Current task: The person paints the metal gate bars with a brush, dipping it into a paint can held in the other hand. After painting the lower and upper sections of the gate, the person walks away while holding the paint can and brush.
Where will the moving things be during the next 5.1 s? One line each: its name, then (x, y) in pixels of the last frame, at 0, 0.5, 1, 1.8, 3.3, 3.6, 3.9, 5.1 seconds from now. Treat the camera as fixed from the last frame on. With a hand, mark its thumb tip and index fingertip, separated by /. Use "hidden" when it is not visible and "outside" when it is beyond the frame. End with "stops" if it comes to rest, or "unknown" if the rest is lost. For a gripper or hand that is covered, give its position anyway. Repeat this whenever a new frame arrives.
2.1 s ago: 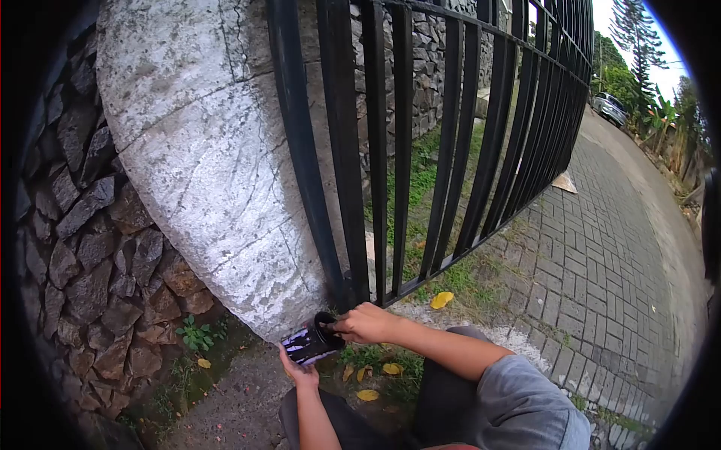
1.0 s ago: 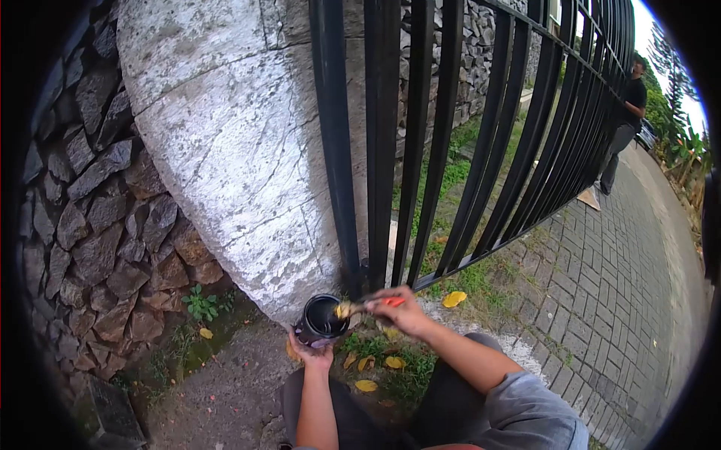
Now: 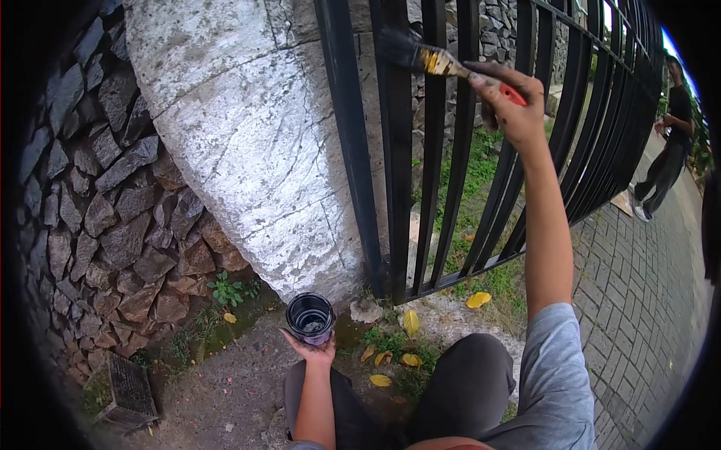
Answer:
black paint can with purple label: (311, 319) (324, 320) (326, 320) (316, 325) stops
paintbrush with orange handle tip: (453, 67) (455, 125) (454, 165) (437, 241) (428, 298) (422, 297) (423, 303) (431, 317)
left hand: (279, 330)/(306, 312) (293, 329)/(318, 317) (295, 330)/(322, 316) (291, 333)/(314, 320) (300, 328)/(323, 315) (302, 330)/(323, 316) (303, 334)/(320, 319) (313, 337)/(322, 319)
right hand: (472, 82)/(468, 68) (479, 139)/(477, 124) (478, 165)/(484, 149) (447, 251)/(446, 242) (434, 309)/(433, 305) (427, 310)/(426, 303) (428, 315)/(429, 313) (434, 327)/(435, 322)

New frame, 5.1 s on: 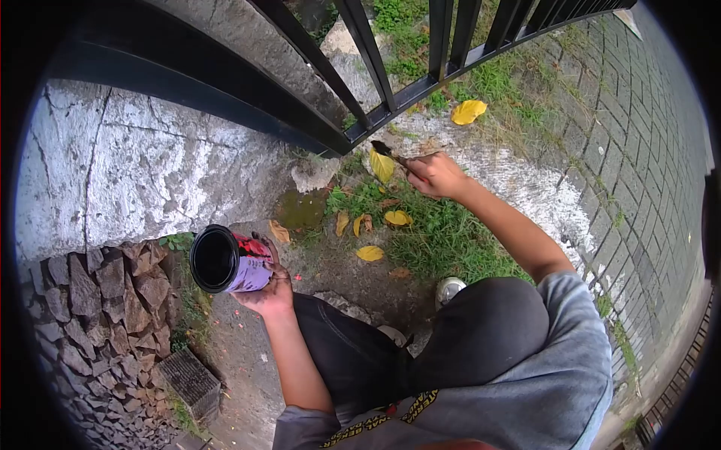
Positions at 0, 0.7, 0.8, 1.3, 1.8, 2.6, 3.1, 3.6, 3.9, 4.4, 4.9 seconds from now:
black paint can with purple label: (230, 261) (245, 249) (257, 247) (274, 280) hidden hidden hidden hidden hidden hidden hidden
paintbrush with orange handle tip: (400, 161) (500, 98) (497, 104) hidden hidden hidden hidden hidden hidden hidden hidden
left hand: (228, 284)/(236, 243) (229, 274)/(248, 233) (230, 271)/(252, 230) (133, 277)/(255, 229) unknown
right hand: (410, 175)/(409, 167) (502, 109)/(504, 104) (507, 119)/(510, 112) unknown

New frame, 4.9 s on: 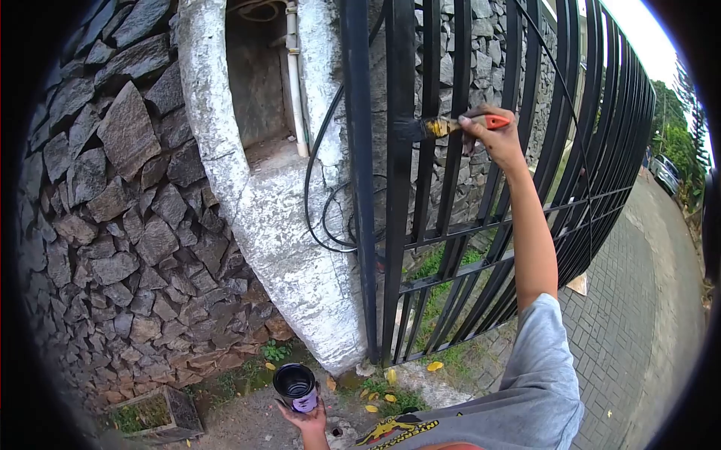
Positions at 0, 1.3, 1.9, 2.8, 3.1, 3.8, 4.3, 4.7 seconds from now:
black paint can with purple label: (296, 388) (351, 398) (384, 443) outside (480, 447) (475, 448) outside (435, 443)
paintbrush with orange handle tip: (451, 126) (489, 102) (447, 204) (435, 236) (464, 196) (476, 96) (485, 73) (469, 69)
left hand: (273, 401)/(288, 385) (333, 414)/(339, 395) outside/(371, 441) outside outside outside outside outside/(422, 448)
right hand: (462, 119)/(464, 117) (467, 93)/(462, 93) (450, 213)/(451, 205) (434, 229)/(432, 224) (464, 197)/(459, 189) (477, 94)/(473, 97) (485, 69)/(478, 73) (473, 60)/(471, 67)

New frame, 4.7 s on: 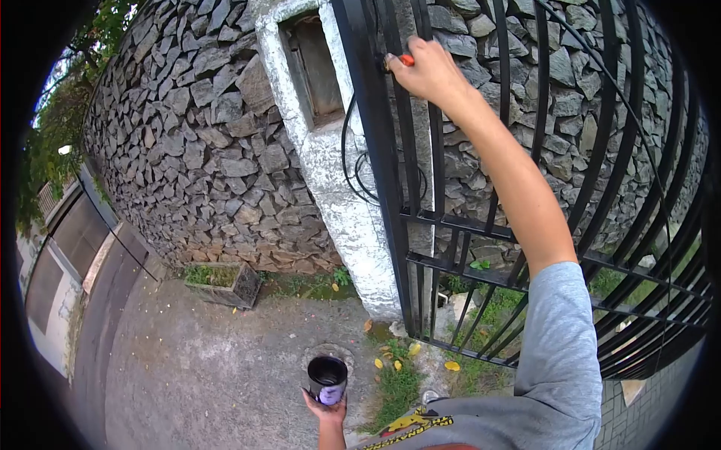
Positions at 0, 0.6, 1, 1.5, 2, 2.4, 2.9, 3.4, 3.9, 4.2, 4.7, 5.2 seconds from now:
black paint can with purple label: (328, 380) (362, 340) (346, 343) (349, 346) (350, 345) (351, 348) (356, 351) (358, 353) (360, 352) (361, 350) (367, 348) (359, 352)
paintbrush with orange handle tip: (394, 62) (388, 32) (386, 70) (403, 121) (397, 113) (402, 122) (410, 163) (408, 196) (407, 159) (411, 163) (411, 208) (430, 173)
left hand: (302, 388)/(319, 375) (334, 348)/(354, 336) (318, 348)/(337, 338) (321, 350)/(342, 340) (322, 349)/(341, 339) (323, 354)/(342, 343) (328, 355)/(346, 344) (331, 358)/(350, 348) (333, 357)/(353, 348) (334, 354)/(354, 343) (340, 351)/(359, 342) (332, 356)/(352, 345)
right hand: (390, 54)/(410, 57) (383, 33)/(403, 48) (383, 72)/(402, 81) (400, 120)/(417, 137) (393, 124)/(405, 133) (397, 126)/(413, 137) (405, 168)/(411, 180) (405, 196)/(415, 204) (403, 168)/(411, 177) (407, 170)/(418, 183) (407, 212)/(416, 219) (431, 188)/(435, 193)

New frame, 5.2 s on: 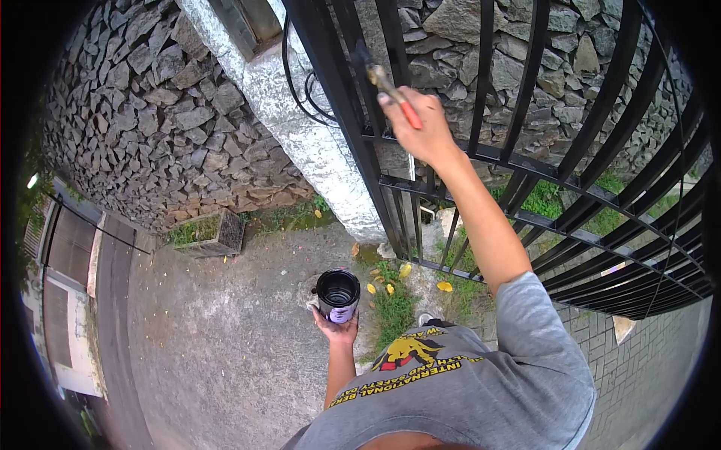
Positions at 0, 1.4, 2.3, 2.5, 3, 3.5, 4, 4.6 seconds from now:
black paint can with purple label: (338, 296) (324, 285) (314, 287) (316, 295) (312, 286) (309, 292) (315, 305) (325, 297)
paintbrush with orange handle tip: (385, 84) (355, 269) (342, 285) (345, 285) (341, 284) (387, 161) (375, 137) (370, 139)
left hand: (310, 305)/(330, 288) (288, 296)/(305, 278) (276, 294)/(292, 272) (273, 299)/(290, 272) (269, 295)/(285, 269) (284, 312)/(297, 290) (286, 326)/(299, 306) (292, 314)/(307, 297)
right hand: (388, 104)/(396, 109) (358, 279)/(365, 273) (339, 296)/(347, 294) (336, 302)/(349, 301) (354, 276)/(359, 297) (384, 172)/(387, 173) (371, 143)/(379, 150) (365, 147)/(377, 152)

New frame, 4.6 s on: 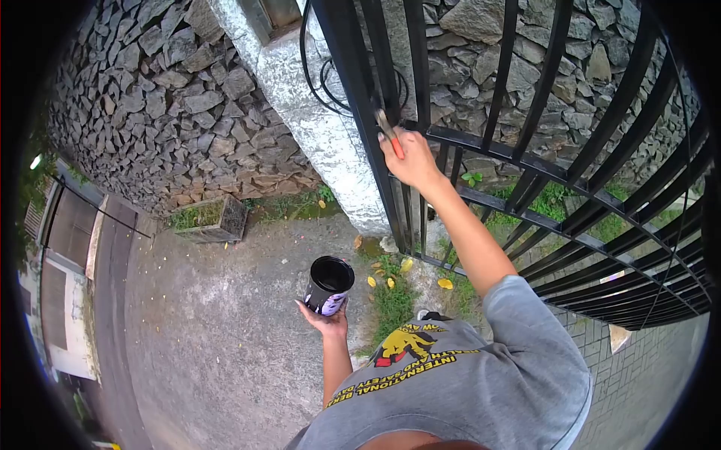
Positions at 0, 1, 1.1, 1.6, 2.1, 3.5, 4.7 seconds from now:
black paint can with purple label: (329, 286) (331, 284) (332, 282) (322, 287) (323, 284) (311, 292) (313, 288)
paintbrush with orange handle tip: (386, 128) outside outside outside hidden hidden hidden
right hand: (381, 136)/(392, 142) outside/(361, 6) outside outside unknown

